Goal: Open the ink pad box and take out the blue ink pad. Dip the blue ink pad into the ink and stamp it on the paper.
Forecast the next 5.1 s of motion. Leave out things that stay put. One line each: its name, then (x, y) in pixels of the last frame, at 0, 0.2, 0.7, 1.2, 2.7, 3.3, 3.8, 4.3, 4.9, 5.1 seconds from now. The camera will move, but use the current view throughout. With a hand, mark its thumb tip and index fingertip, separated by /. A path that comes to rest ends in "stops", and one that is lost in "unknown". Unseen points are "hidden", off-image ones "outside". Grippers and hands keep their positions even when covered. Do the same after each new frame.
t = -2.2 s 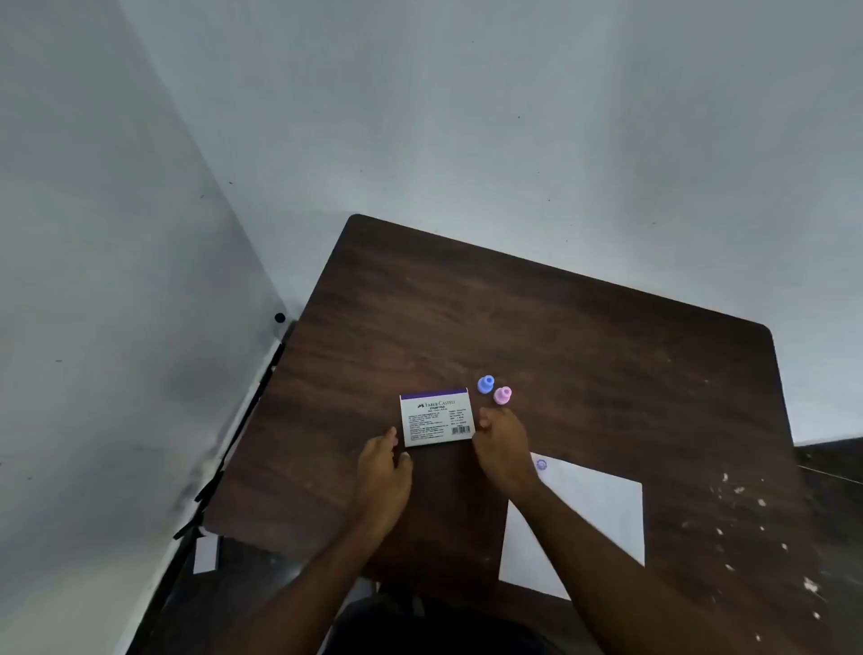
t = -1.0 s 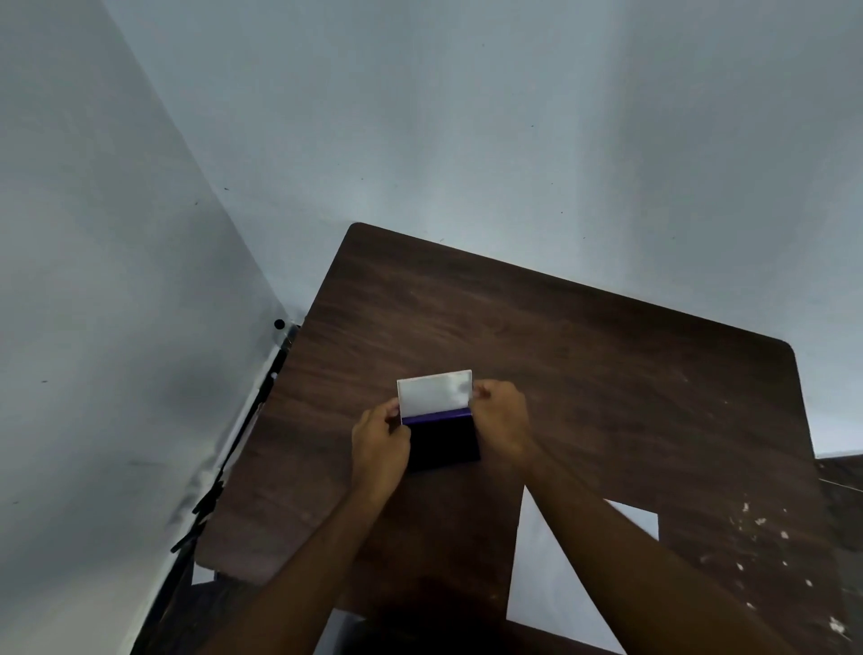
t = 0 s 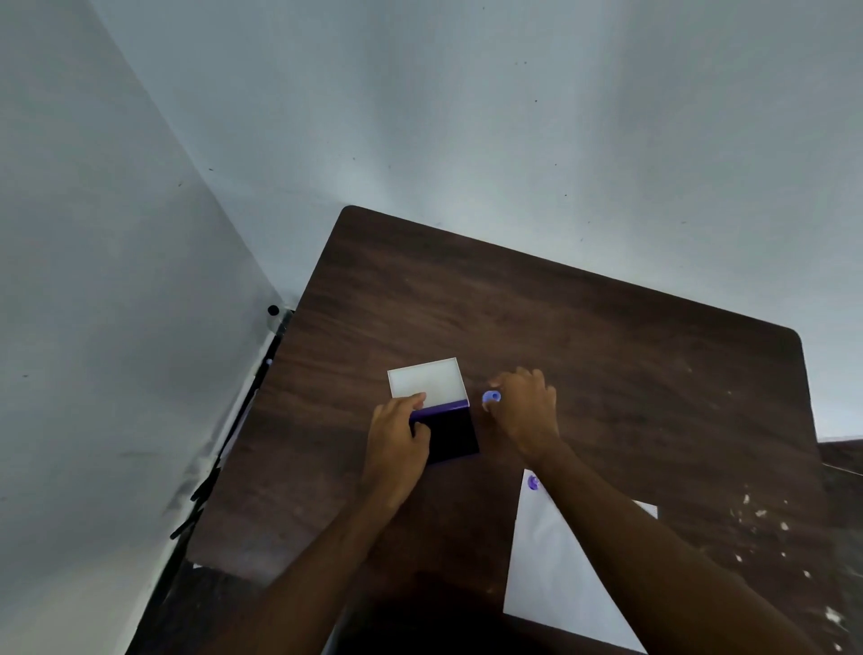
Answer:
small blue stamp: (492, 398) (490, 399) (478, 412) (475, 438) (475, 419) (473, 413) (474, 419) (470, 414) (445, 432) (436, 429)
round blue stamp cap: hidden hidden (466, 413) (462, 437) (388, 443) stops
left hand: (418, 424)/(421, 394) (415, 426)/(424, 400) (458, 411)/(456, 393) (463, 448)/(461, 424) (443, 429)/(442, 401) (478, 430)/(465, 396) (479, 434)/(468, 395) (476, 428)/(465, 393) (442, 479)/(413, 415) (438, 470)/(413, 413)
right hand: (487, 397)/(491, 392) (488, 396)/(490, 390) (482, 416)/(479, 403) (474, 441)/(468, 433) (485, 422)/(460, 407) (482, 416)/(455, 399) (479, 416)/(453, 406) (478, 416)/(452, 408) (438, 448)/(440, 426) (431, 458)/(432, 422)

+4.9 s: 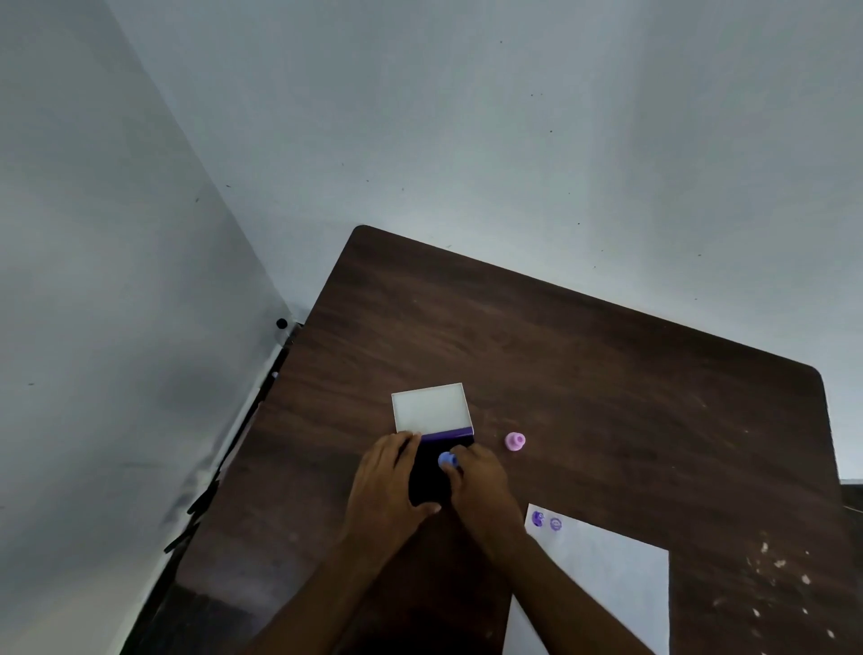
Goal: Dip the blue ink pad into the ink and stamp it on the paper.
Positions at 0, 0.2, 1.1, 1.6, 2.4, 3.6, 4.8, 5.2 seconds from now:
small blue stamp: (448, 461) (439, 457) (433, 457) (433, 457) (586, 541) (573, 531) stops
left hand: (443, 511)/(415, 441) (439, 501)/(415, 440) (433, 503)/(415, 440) (437, 497)/(415, 438) (539, 552)/(525, 508) (559, 539)/(532, 497) (558, 539)/(528, 496) (558, 542)/(532, 503)
right hand: (440, 477)/(443, 454) (432, 487)/(435, 449) (427, 481)/(428, 447) (426, 480)/(429, 446) (577, 548)/(587, 546) (565, 534)/(573, 534) (557, 524)/(571, 533) (557, 525)/(573, 532)

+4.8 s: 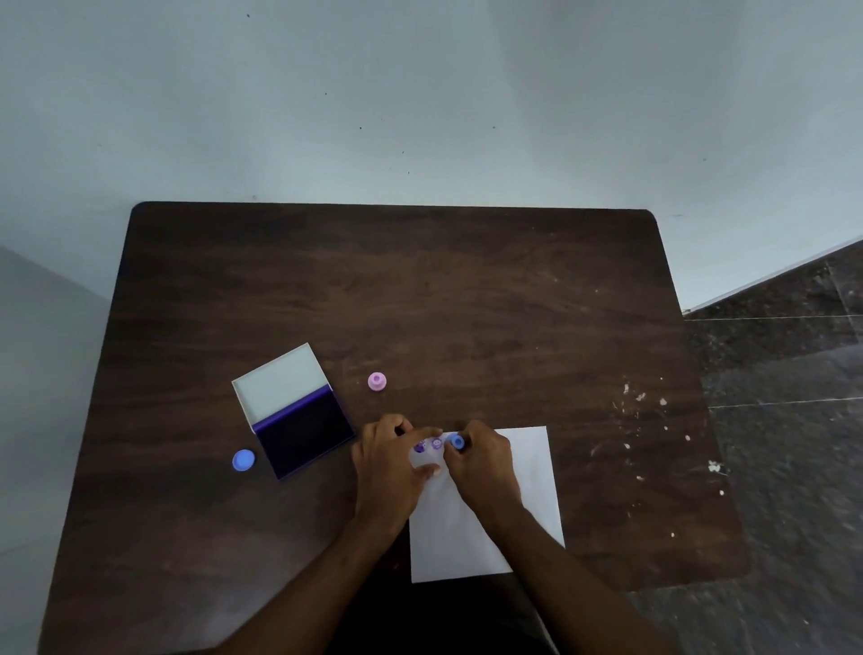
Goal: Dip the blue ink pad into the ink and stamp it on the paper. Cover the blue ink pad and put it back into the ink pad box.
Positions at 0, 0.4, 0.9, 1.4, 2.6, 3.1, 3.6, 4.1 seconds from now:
small blue stamp: (456, 440) (456, 442) (479, 448) (478, 453) (293, 450) (270, 451) (258, 452) (259, 455)
left hand: (443, 456)/(409, 426) (442, 458)/(413, 432) (443, 455)/(419, 425) (443, 458)/(424, 421) (253, 483)/(210, 451) (254, 469)/(238, 452) (255, 483)/(241, 458) (257, 479)/(248, 448)
right hand: (440, 442)/(455, 445) (439, 443)/(455, 444) (462, 449)/(478, 453) (470, 452)/(480, 449) (292, 457)/(293, 439) (270, 460)/(271, 441) (259, 457)/(259, 441) (255, 462)/(259, 436)

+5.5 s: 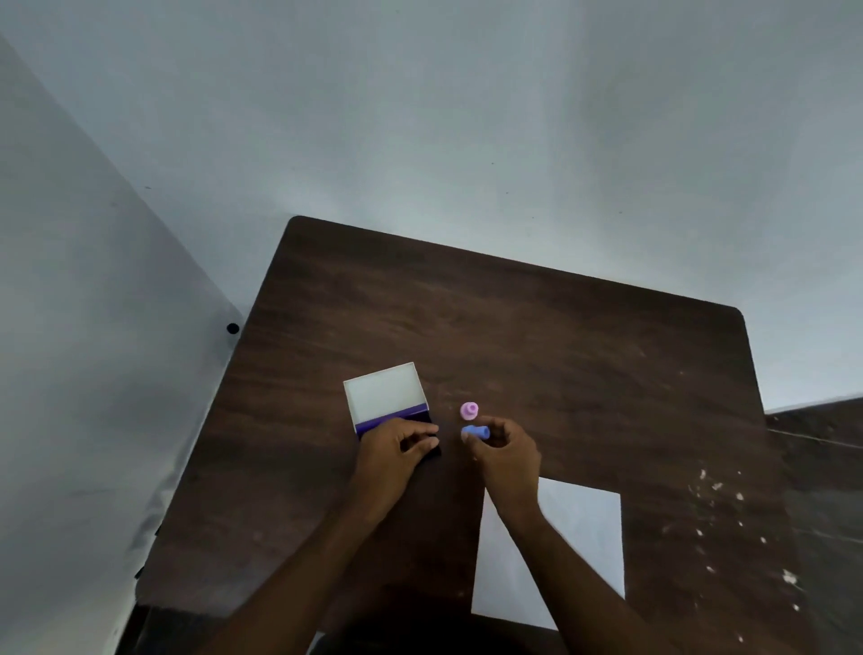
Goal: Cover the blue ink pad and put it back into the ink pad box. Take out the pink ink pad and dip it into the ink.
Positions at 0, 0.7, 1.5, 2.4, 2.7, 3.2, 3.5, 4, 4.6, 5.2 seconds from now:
small pink stamp: (469, 411) (469, 411) (475, 402) (458, 410) (424, 425) (388, 440) (381, 439) (391, 438) (408, 444) (414, 443)
round pink stamp cap: hidden hidden hidden (446, 411) (412, 429) (334, 456) stops
left hand: (432, 440)/(432, 425) (457, 431)/(465, 419) (442, 408)/(441, 397) (451, 415)/(446, 399) (415, 435)/(412, 417) (342, 465)/(330, 433) (340, 462)/(339, 443) (354, 448)/(351, 424) (414, 465)/(390, 434) (424, 457)/(403, 440)
right hand: (465, 435)/(480, 423) (475, 428)/(484, 425) (476, 394)/(472, 400) (453, 411)/(459, 397) (419, 428)/(423, 413) (388, 444)/(388, 427) (390, 444)/(378, 433) (395, 446)/(382, 433) (408, 451)/(388, 435) (417, 449)/(397, 438)

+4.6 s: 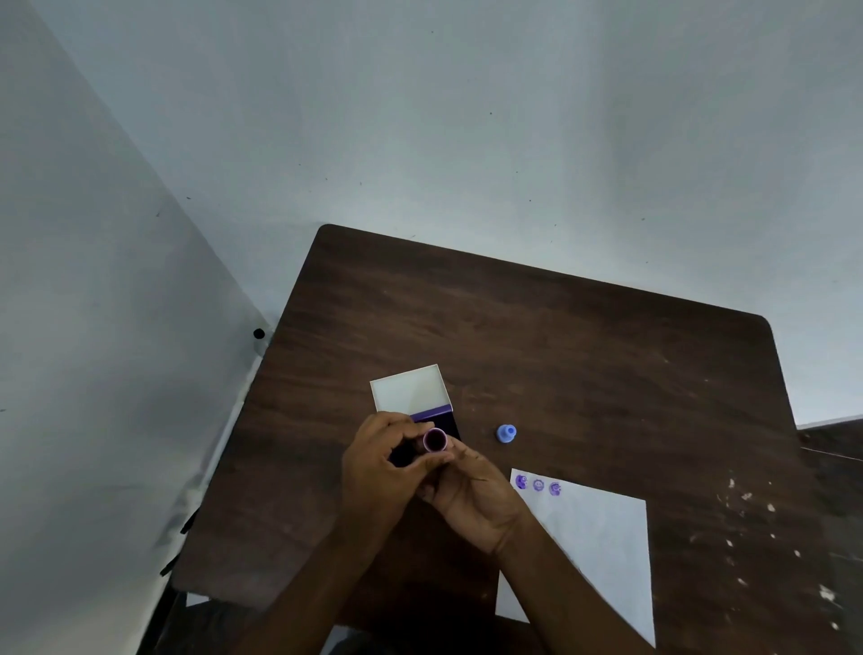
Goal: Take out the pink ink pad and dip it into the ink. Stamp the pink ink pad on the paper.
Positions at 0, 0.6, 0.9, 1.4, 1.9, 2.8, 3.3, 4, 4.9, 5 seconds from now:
small pink stamp: (436, 440) (442, 438) (439, 440) (416, 441) (405, 448) (404, 447) (409, 446) (527, 446) (604, 497) (591, 496)
left hand: (442, 459)/(418, 430) (452, 452)/(431, 436) (439, 464)/(415, 428) (427, 477)/(394, 419) (412, 467)/(394, 418) (410, 460)/(395, 416) (415, 473)/(395, 422) (497, 473)/(486, 422) (558, 506)/(542, 467) (555, 513)/(537, 473)
right hand: (437, 446)/(416, 432) (445, 444)/(425, 434) (444, 436)/(437, 441) (410, 454)/(419, 443) (403, 471)/(401, 440) (399, 467)/(398, 437) (405, 452)/(406, 438) (528, 449)/(513, 440) (602, 489)/(598, 500) (586, 489)/(588, 498)

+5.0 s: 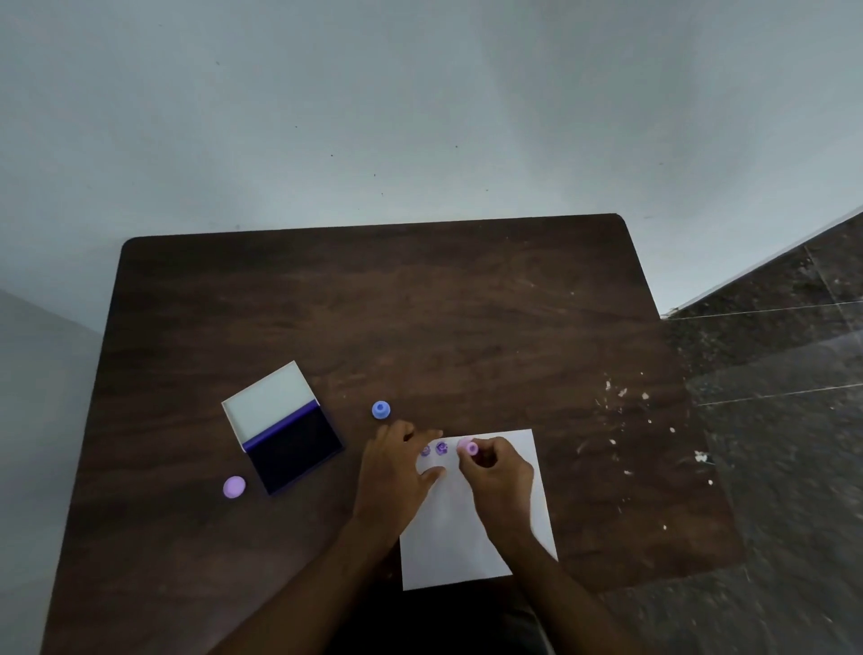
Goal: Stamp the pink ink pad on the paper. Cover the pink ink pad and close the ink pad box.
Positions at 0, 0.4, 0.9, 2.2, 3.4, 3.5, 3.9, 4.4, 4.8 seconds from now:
small pink stamp: (468, 447) (458, 446) (461, 448) (459, 445) (491, 466) (486, 465) (441, 449) (341, 443) (281, 450)
left hand: (444, 472)/(423, 438) (446, 468)/(438, 440) (445, 465)/(435, 436) (445, 470)/(430, 440) (448, 467)/(439, 434) (451, 464)/(440, 431) (397, 468)/(378, 444) (265, 481)/(254, 463) (233, 500)/(216, 475)
right hand: (463, 441)/(468, 449) (448, 443)/(457, 442) (449, 449)/(460, 445) (442, 443)/(461, 445) (486, 459)/(492, 472) (480, 460)/(484, 465) (441, 448)/(435, 446) (347, 441)/(337, 443) (288, 452)/(280, 452)

